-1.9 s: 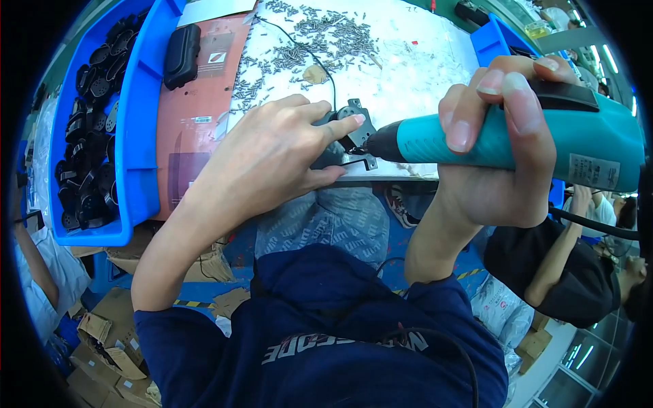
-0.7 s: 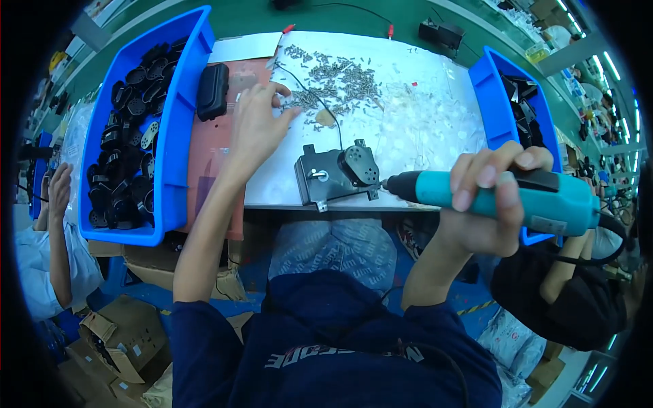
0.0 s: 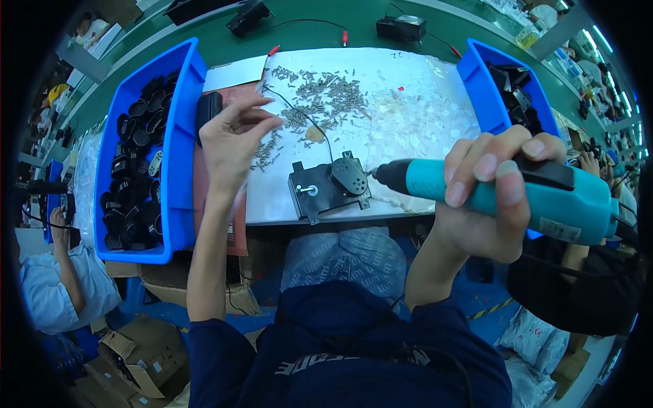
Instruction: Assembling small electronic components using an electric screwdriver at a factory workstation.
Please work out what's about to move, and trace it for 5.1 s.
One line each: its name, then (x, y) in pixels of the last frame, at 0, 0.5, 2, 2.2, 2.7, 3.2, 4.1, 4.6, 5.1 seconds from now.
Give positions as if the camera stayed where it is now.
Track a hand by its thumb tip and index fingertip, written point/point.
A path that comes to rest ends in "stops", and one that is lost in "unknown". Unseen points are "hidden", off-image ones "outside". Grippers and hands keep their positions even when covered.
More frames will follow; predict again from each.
teal electric screwdriver: (500, 191) (495, 195) (513, 147) (488, 107) (437, 74) (430, 72) (534, 129) (488, 162) (488, 155)
black gearbox with wire: (328, 189) (328, 189) (328, 189) (328, 189) (328, 189) (328, 189) (317, 186) (307, 4) (275, 15)
black gearbox with wire: (400, 29) (400, 29) (400, 29) (400, 29) (400, 29) (400, 29) (400, 29) (400, 29) (220, 35)
left hand: (272, 120)/(267, 101) (283, 129)/(286, 103) (340, 194)/(354, 146) (327, 211)/(345, 175) (322, 213)/(345, 179) (322, 213)/(346, 179) (317, 196)/(359, 157) outside (199, 55)/(211, 43)
right hand: (508, 177)/(536, 132) (502, 177)/(531, 120) (511, 139)/(524, 92) (464, 85)/(485, 63) (403, 55)/(412, 41) (386, 62)/(414, 44) (540, 128)/(533, 98) (481, 156)/(488, 142) (490, 155)/(496, 137)

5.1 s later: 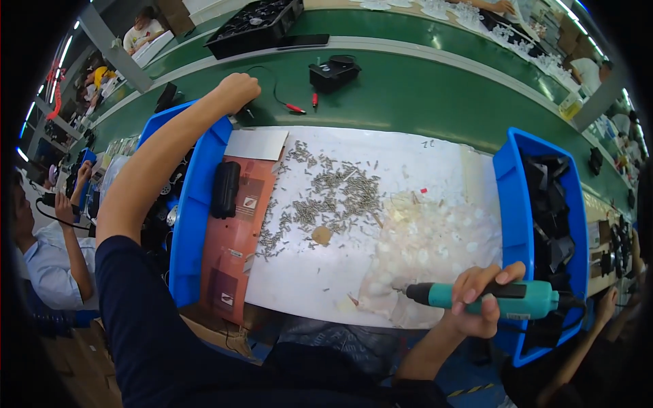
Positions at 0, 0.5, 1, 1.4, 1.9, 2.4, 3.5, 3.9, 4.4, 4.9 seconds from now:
teal electric screwdriver: (488, 298) (484, 359) (441, 387) (425, 392) (425, 395) outside (353, 324) (357, 323) (379, 349) (436, 355)
black gearbox with wire: (243, 104) (337, 295) (338, 289) stops
white plastic ring link: hidden hidden hidden (190, 226) (169, 224) hidden (359, 285) (362, 283) (355, 289) (347, 295)
left hand: (232, 106)/(246, 94) (308, 300)/(311, 247) (172, 232)/(170, 214) (191, 237)/(190, 230) (164, 220)/(166, 210) (357, 291)/(360, 285) (351, 279)/(386, 243) (353, 271)/(385, 232) (355, 267)/(368, 223) (177, 211)/(180, 194)
right hand: (489, 300)/(505, 276) (501, 359)/(525, 341) (453, 384)/(481, 371) (423, 377)/(451, 372) (417, 375)/(450, 371) (434, 393)/(466, 387) (351, 328)/(362, 284) (351, 335)/(361, 278) (372, 348)/(371, 308) (413, 345)/(452, 293)

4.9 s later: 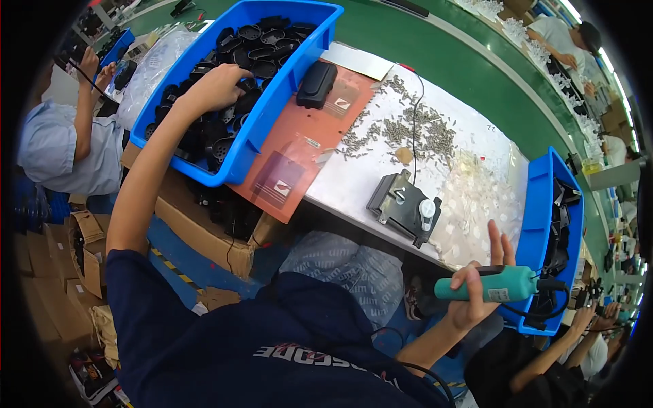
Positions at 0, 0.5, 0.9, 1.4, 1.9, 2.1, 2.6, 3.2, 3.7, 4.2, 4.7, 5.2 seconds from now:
teal electric screwdriver: (488, 285) (490, 296) (484, 321) (484, 314) (536, 303) (539, 298) (565, 251) (529, 163) (524, 168) (520, 173) (516, 178) (500, 234)
black perforated cover: (245, 84) (388, 97) (431, 215) (429, 215) (422, 211) stops
small metal screw: hidden hidden hidden hidden hidden hidden (401, 128) (424, 129) (430, 151) (431, 153) (445, 153) (434, 210)
left hand: (239, 91)/(250, 76) (357, 99)/(397, 73) (419, 206)/(434, 211) (424, 216)/(431, 210) (416, 209)/(426, 200) (424, 206)/(438, 189) (395, 130)/(391, 119) (417, 127)/(417, 122) (421, 148)/(427, 143) (421, 149)/(428, 145) (423, 145)/(429, 141) (435, 197)/(431, 200)
right hand: (474, 269)/(507, 233) (469, 277)/(501, 249) (466, 303)/(495, 280) (461, 296)/(490, 275) (535, 292)/(565, 253) (540, 290)/(572, 248) (576, 233)/(599, 190) (564, 160)/(565, 141) unknown

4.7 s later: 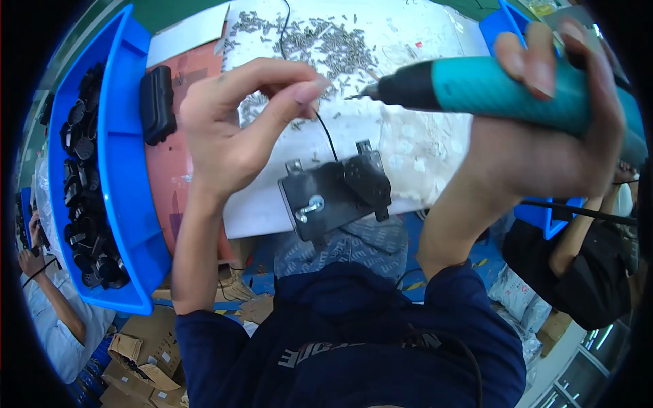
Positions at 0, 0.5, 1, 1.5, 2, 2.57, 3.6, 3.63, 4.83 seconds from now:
teal electric screwdriver: (510, 94) (511, 238) (502, 233) (489, 253) (509, 254) (544, 208) (563, 153) (562, 147) (545, 65)
small metal screw: (348, 98) (376, 224) hidden hidden hidden hidden hidden hidden hidden
left hand: (312, 93)/(317, 82) (374, 156)/(373, 156) (372, 158)/(372, 159) (373, 160)/(371, 160) (374, 157)/(372, 160) (364, 147)/(362, 142) (328, 227)/(366, 179) (327, 226)/(364, 181) (325, 223)/(361, 185)
right hand: (609, 104)/(586, 42) (615, 282)/(635, 168) (597, 227)/(596, 122) (571, 248)/(590, 164) (536, 253)/(561, 183) unknown

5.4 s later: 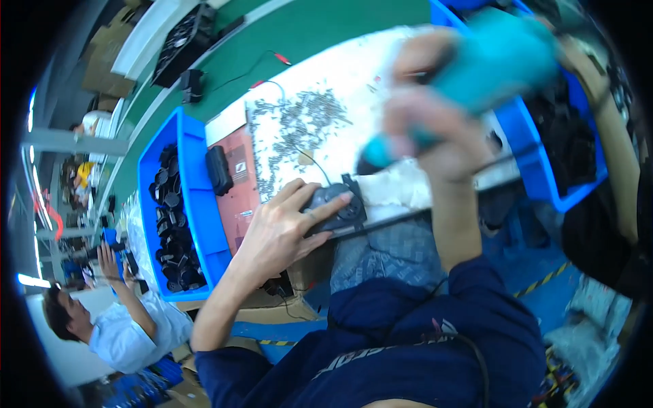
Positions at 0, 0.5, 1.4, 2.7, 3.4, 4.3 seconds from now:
teal electric screwdriver: (464, 87) (470, 134) (484, 166) (457, 244) (478, 256) (356, 226)
black gearbox with wire: (332, 211) outside (205, 92) stops
black gearbox with wire: (192, 85) (192, 85) (211, 28) (347, 194) stops
black perforated cover: (339, 204) outside (259, 26) (259, 26) hidden hidden
white plastic ring link: hidden hidden hidden (206, 218) (311, 204) (352, 177)
left hand: (327, 231)/(351, 197) outside (205, 53)/(192, 24) (211, 225)/(205, 216) (287, 199)/(287, 187) (343, 171)/(342, 151)
right hand: (425, 104)/(407, 72) (474, 115)/(485, 92) (488, 166)/(515, 132) (447, 227)/(476, 192) (471, 242)/(496, 217) (366, 235)/(358, 181)

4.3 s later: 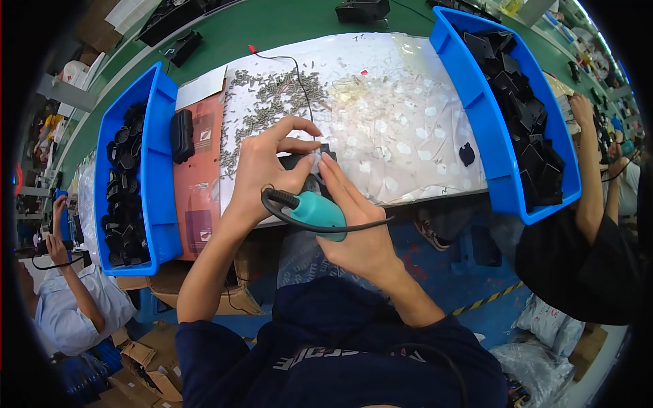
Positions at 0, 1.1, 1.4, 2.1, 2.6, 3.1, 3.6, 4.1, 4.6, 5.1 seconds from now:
teal electric screwdriver: (314, 212) (421, 214) (424, 227) (402, 263) (394, 264) (422, 144) (451, 167) (453, 177) (484, 195) (507, 241)
black perforated cover: hidden hidden hidden hidden hidden hidden hidden (149, 145) (256, 144) (320, 172)
small metal screw: hidden (251, 151) (237, 136) (287, 216) (294, 218) hidden hidden hidden hidden hidden
left hand: (308, 153)/(311, 132) (249, 157)/(241, 149) (239, 144)/(235, 139) (288, 209)/(266, 176) (300, 212)/(274, 176) (314, 205)/(320, 160) (253, 193)/(242, 161) (150, 162)/(148, 139) (236, 151)/(239, 121) (326, 173)/(317, 153)
right hand: (323, 223)/(323, 164) (380, 206)/(396, 163) (375, 211)/(398, 171) (499, 314)/(537, 225) (477, 294)/(515, 207) (388, 101)/(401, 31) (472, 117)/(477, 44) (452, 134)/(479, 64) (481, 168)/(512, 113) (487, 221)/(519, 183)

